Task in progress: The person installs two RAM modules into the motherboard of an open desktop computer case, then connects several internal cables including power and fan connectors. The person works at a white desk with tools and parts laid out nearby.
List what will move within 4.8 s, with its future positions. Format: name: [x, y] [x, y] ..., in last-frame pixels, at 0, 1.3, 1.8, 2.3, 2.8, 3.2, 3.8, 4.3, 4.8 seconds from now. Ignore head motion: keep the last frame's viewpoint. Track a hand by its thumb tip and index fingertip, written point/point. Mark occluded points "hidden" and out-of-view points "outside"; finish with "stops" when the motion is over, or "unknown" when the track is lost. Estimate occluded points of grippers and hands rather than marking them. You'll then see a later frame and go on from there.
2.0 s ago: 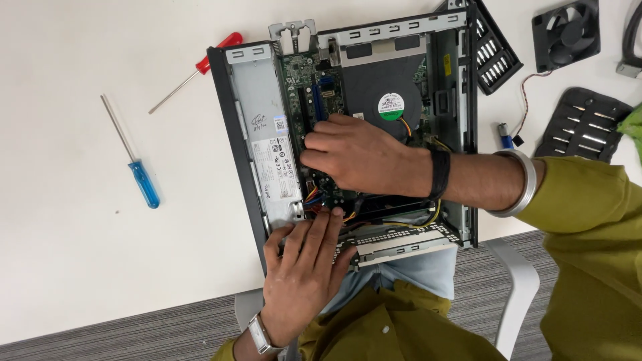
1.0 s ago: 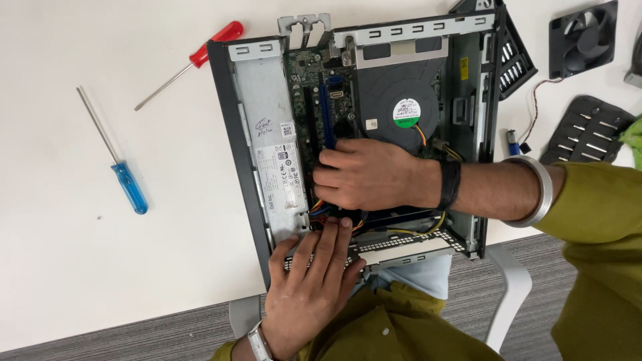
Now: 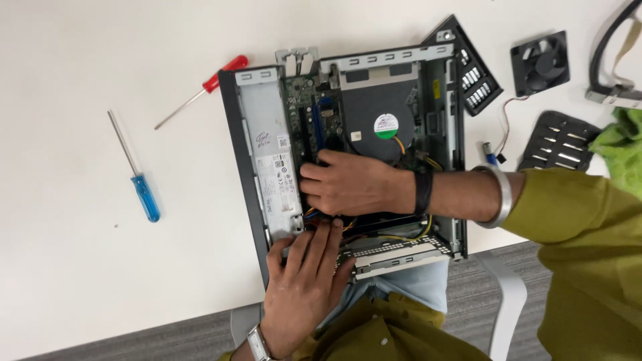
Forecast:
multicolored power cable bundle: [310, 212] hidden [397, 234] [368, 178] [371, 178] [323, 196] [333, 212] [333, 203] [333, 203]
left hand: [351, 262]/[336, 226] [387, 223]/[385, 208] [400, 254]/[404, 228] [373, 206]/[376, 185] [375, 205]/[386, 198] [330, 161]/[306, 121] [366, 174]/[360, 167] [359, 194]/[363, 159] [363, 277]/[366, 242]
right hand: [322, 197]/[339, 193] [428, 260]/[434, 246] [431, 243]/[431, 237] [431, 240]/[431, 235] [429, 235]/[432, 232] [428, 235]/[430, 232] [430, 237]/[434, 235] [427, 233]/[431, 232] [536, 199]/[526, 192]

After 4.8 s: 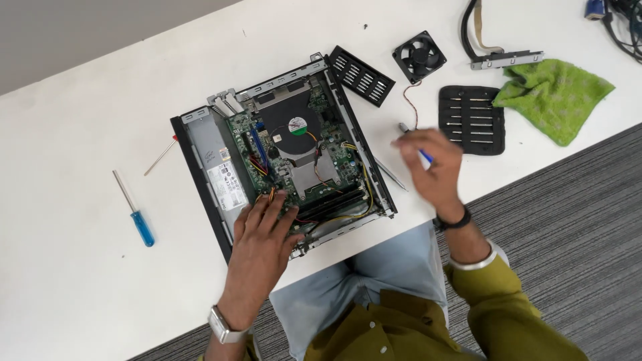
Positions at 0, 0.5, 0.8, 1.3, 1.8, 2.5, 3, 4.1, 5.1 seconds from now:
black square case fan: [419, 56] [421, 51] [466, 21] [309, 221] [279, 236] [282, 240] [263, 240] [290, 203] [258, 237]
left hand: [304, 240]/[298, 210] [294, 231]/[288, 210] [290, 232]/[285, 211] [296, 239]/[245, 200] [274, 237]/[246, 207] [312, 271]/[317, 271] [247, 274]/[243, 275] [261, 255]/[265, 240] [279, 220]/[271, 217]
right hand: [402, 145]/[397, 144] [412, 70]/[444, 31] [494, 34]/[461, 14] [337, 184]/[308, 213] [328, 206]/[306, 197] [311, 209]/[308, 194] [298, 230]/[285, 211] [335, 222]/[339, 202] [300, 268]/[292, 254]

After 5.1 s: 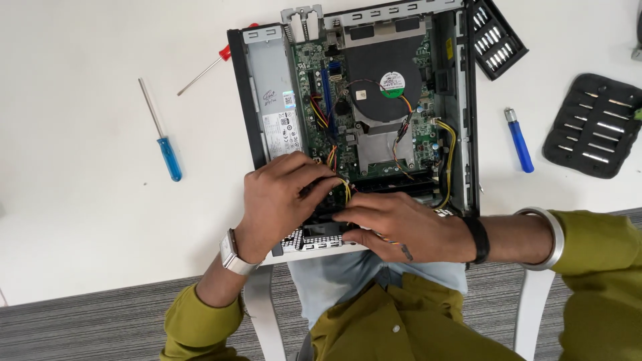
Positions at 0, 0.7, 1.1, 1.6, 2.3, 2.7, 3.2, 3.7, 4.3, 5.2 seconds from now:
left hand: [336, 181]/[326, 174] [308, 261]/[289, 256] [323, 250]/[309, 255] [308, 244]/[300, 247] [305, 242]/[299, 238] [304, 243]/[300, 240] [303, 244]/[300, 239] [308, 241]/[304, 241] stops

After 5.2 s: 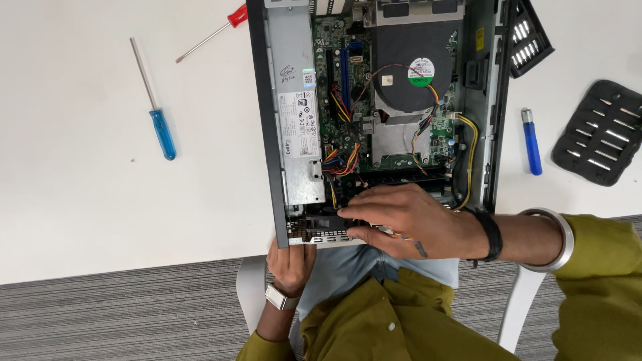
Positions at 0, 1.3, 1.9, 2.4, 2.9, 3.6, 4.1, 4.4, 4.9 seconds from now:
left hand: [306, 227]/[298, 226] [308, 227]/[299, 223] [298, 235]/[290, 227] [304, 228]/[284, 246] [304, 225]/[271, 233] [298, 222]/[273, 229] [320, 245]/[296, 234] [315, 237]/[301, 232] [315, 237]/[302, 228]
right hand: [353, 238]/[342, 215] [353, 237]/[341, 214] [353, 237]/[337, 212] [388, 226]/[330, 209] [387, 229]/[331, 204] [389, 231]/[332, 205] [383, 225]/[332, 202] stops

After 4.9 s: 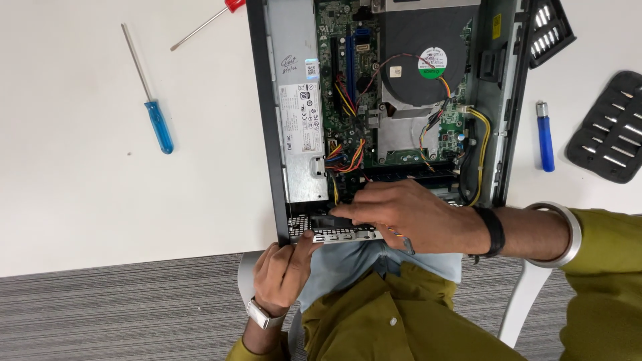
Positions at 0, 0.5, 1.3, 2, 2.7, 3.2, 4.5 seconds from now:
left hand: [319, 240]/[306, 232] [306, 240]/[295, 232] [313, 228]/[312, 237] [314, 226]/[314, 240] [305, 227]/[303, 207] [309, 233]/[293, 238] [309, 222]/[299, 241]
right hand: [386, 233]/[335, 210] [390, 233]/[333, 213] [378, 222]/[331, 215] [368, 217]/[330, 215] [375, 213]/[318, 208] [364, 219]/[310, 212] [353, 222]/[315, 214]

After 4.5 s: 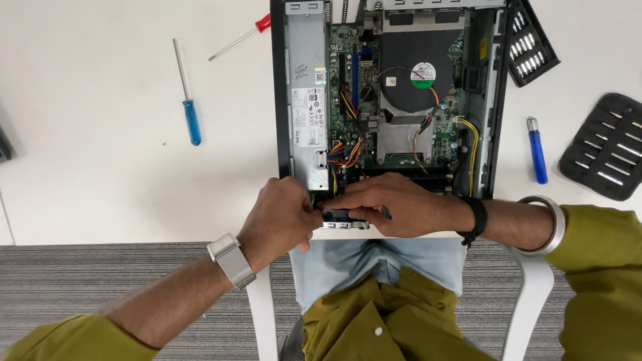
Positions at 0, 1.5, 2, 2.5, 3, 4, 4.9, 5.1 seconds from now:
left hand: [316, 215]/[305, 231] [370, 240]/[355, 237] [366, 230]/[369, 231] [368, 231]/[366, 229] [370, 230]/[365, 230] [369, 229]/[368, 230] [366, 228]/[363, 229] [365, 225]/[349, 227]
right hand: [356, 218]/[322, 207] [352, 213]/[335, 207] [359, 205]/[338, 203] [354, 203]/[339, 198] [355, 206]/[340, 199] [353, 204]/[338, 197] [350, 209]/[336, 201] [355, 209]/[342, 201]

